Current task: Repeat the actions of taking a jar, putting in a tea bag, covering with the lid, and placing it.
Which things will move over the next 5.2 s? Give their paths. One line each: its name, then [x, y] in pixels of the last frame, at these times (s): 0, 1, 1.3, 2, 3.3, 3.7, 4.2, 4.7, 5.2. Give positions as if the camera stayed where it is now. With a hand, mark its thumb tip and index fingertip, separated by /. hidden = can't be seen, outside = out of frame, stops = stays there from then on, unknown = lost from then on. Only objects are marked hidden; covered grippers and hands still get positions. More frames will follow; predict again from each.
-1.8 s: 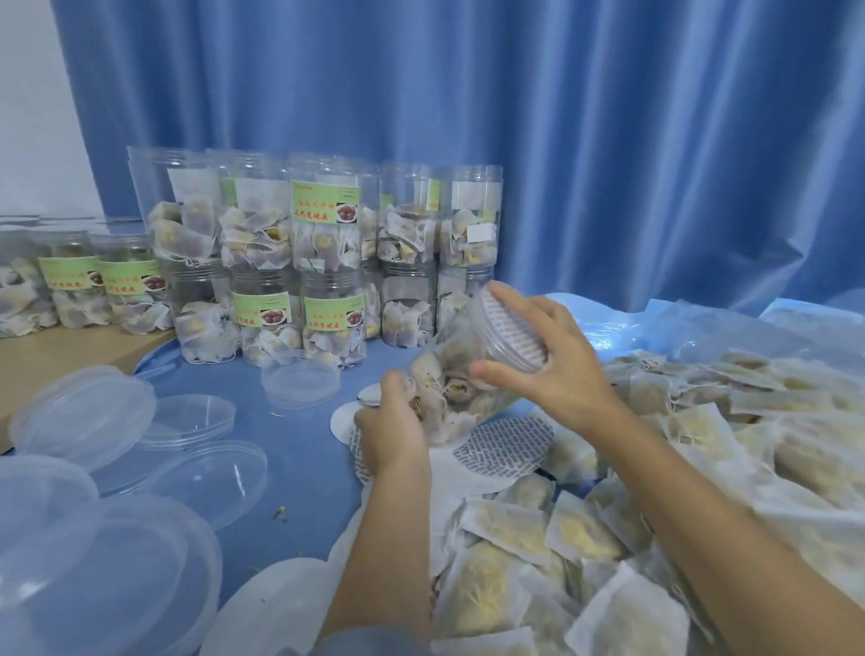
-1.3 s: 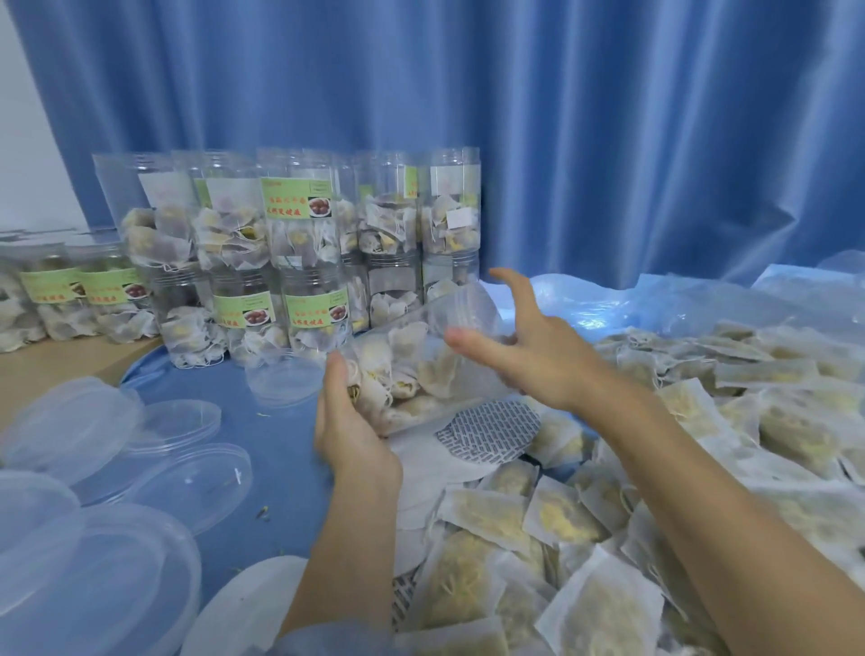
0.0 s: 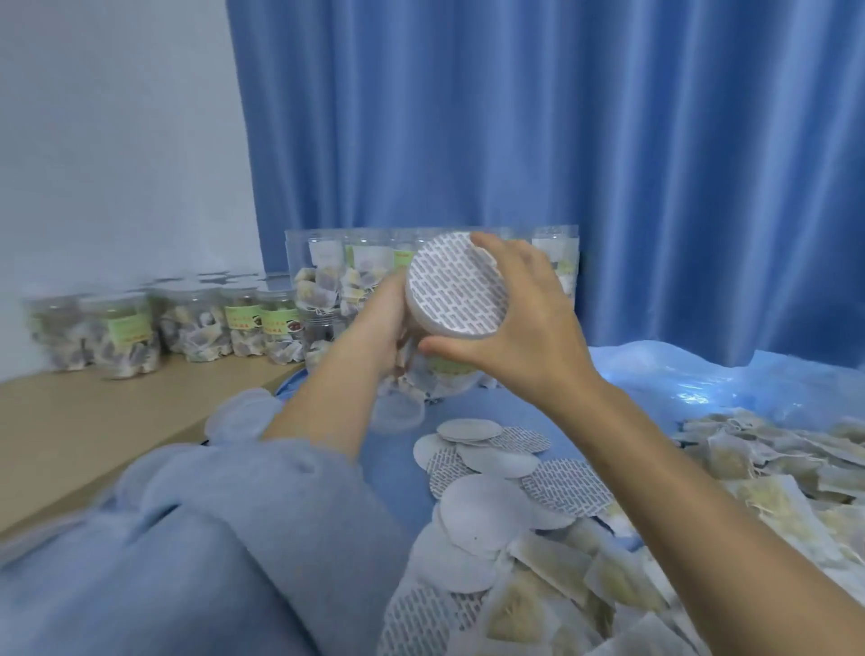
clear jar of tea bags with green label: [435, 338] [98, 440] [143, 434] [240, 336] stops
clear lid with patterned liner inside: [457, 284] [70, 377] [126, 360] [230, 297] stops
clear jar of tea bags with green label: [404, 254] [404, 254] [404, 254] [404, 254] [404, 254] [404, 254] [416, 277] [464, 331] [523, 414]
left hand: [425, 271]/[438, 298] outside outside [152, 394]/[174, 338] [430, 358]/[443, 354] [398, 390]/[404, 389] [384, 398]/[407, 391] [466, 371]/[423, 364] [569, 436]/[473, 373]
right hand: [415, 346]/[462, 239] outside outside/[51, 359] [146, 408]/[135, 373] [439, 358]/[449, 345] [389, 281]/[434, 236] [427, 271]/[436, 251] [479, 311]/[489, 289] [562, 416]/[545, 366]

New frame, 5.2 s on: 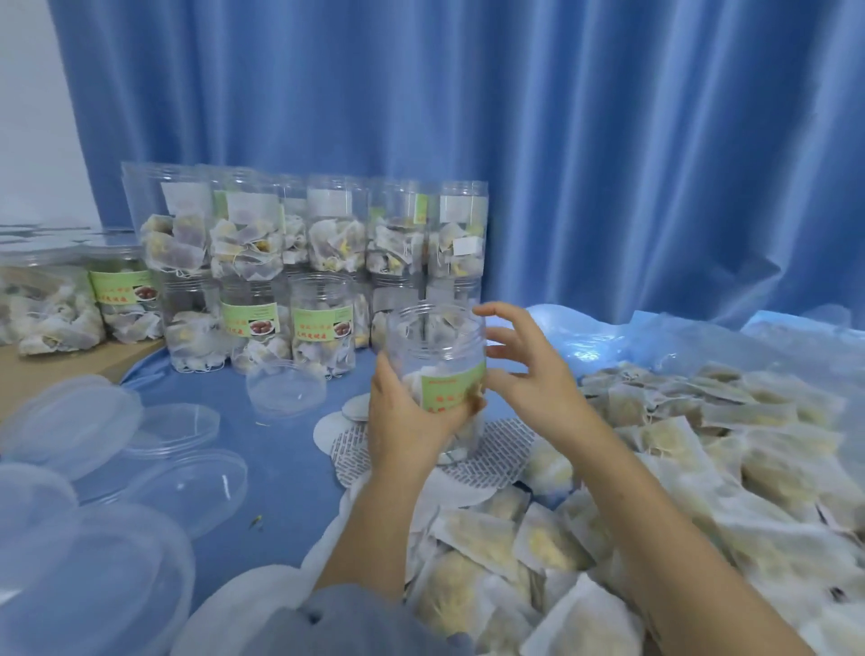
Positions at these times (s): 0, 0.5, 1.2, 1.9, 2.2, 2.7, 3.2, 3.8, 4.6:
white tea bag: [546, 468] [542, 468] [524, 312] hidden hidden hidden hidden hidden hidden
clear plastic lid: [182, 496] [182, 496] [182, 496] [182, 496] [182, 496] [217, 492] [374, 395] [421, 404] [452, 352]
round patterned seal liner: [497, 452] [497, 452] [497, 452] [497, 452] [484, 439] [473, 449] [474, 422] [424, 404] [461, 352]
left hand: [490, 398]/[383, 337] [482, 401]/[392, 341] [485, 403]/[399, 332] [473, 396]/[385, 356] [462, 401]/[404, 391] [324, 461]/[298, 449] [308, 340]/[320, 346] [367, 325]/[386, 381] [409, 330]/[444, 358]
right hand: [484, 377]/[467, 322] [553, 450]/[554, 441] [563, 315]/[556, 338] [470, 448]/[513, 446] [507, 408]/[511, 404] [486, 390]/[487, 393] [510, 381]/[511, 391] [469, 359]/[435, 382] [425, 379]/[452, 303]

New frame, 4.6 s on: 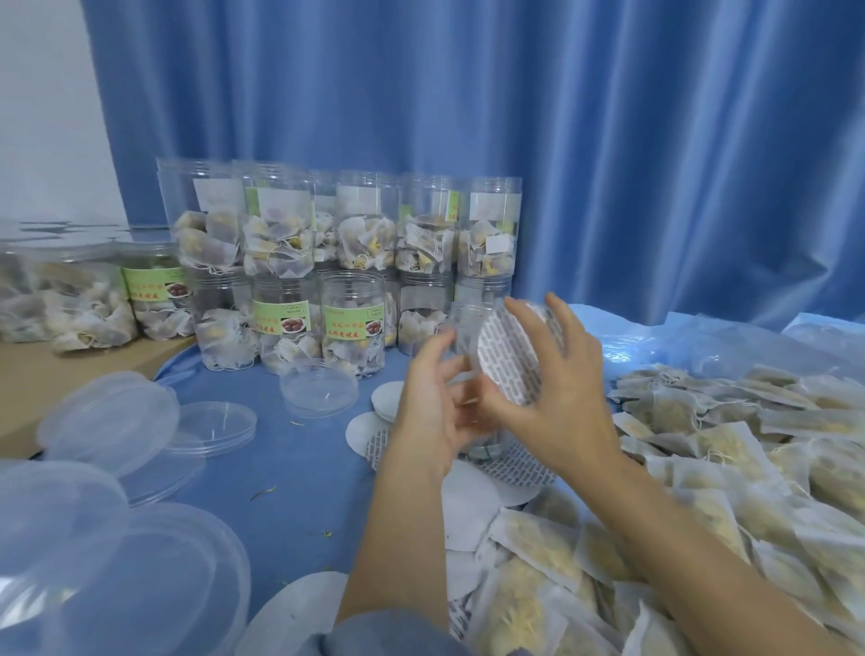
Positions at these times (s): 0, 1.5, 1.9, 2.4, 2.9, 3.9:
clear jar of tea bags with green label: [473, 372] [466, 366] [479, 372] [453, 366] [498, 346] outside
clear plastic lid: [518, 352] [577, 359] [571, 367] [519, 338] [601, 305] outside
round patterned seal liner: [518, 352] [567, 360] [567, 369] [522, 340] [590, 311] outside
left hand: [459, 329]/[494, 358] [413, 322]/[424, 344] [430, 334]/[436, 355] [403, 335]/[436, 362] [440, 318]/[462, 342] outside
right hand: [479, 380]/[504, 302] [567, 365]/[550, 273] [535, 374]/[533, 287] [467, 369]/[467, 291] [532, 306]/[530, 261] outside

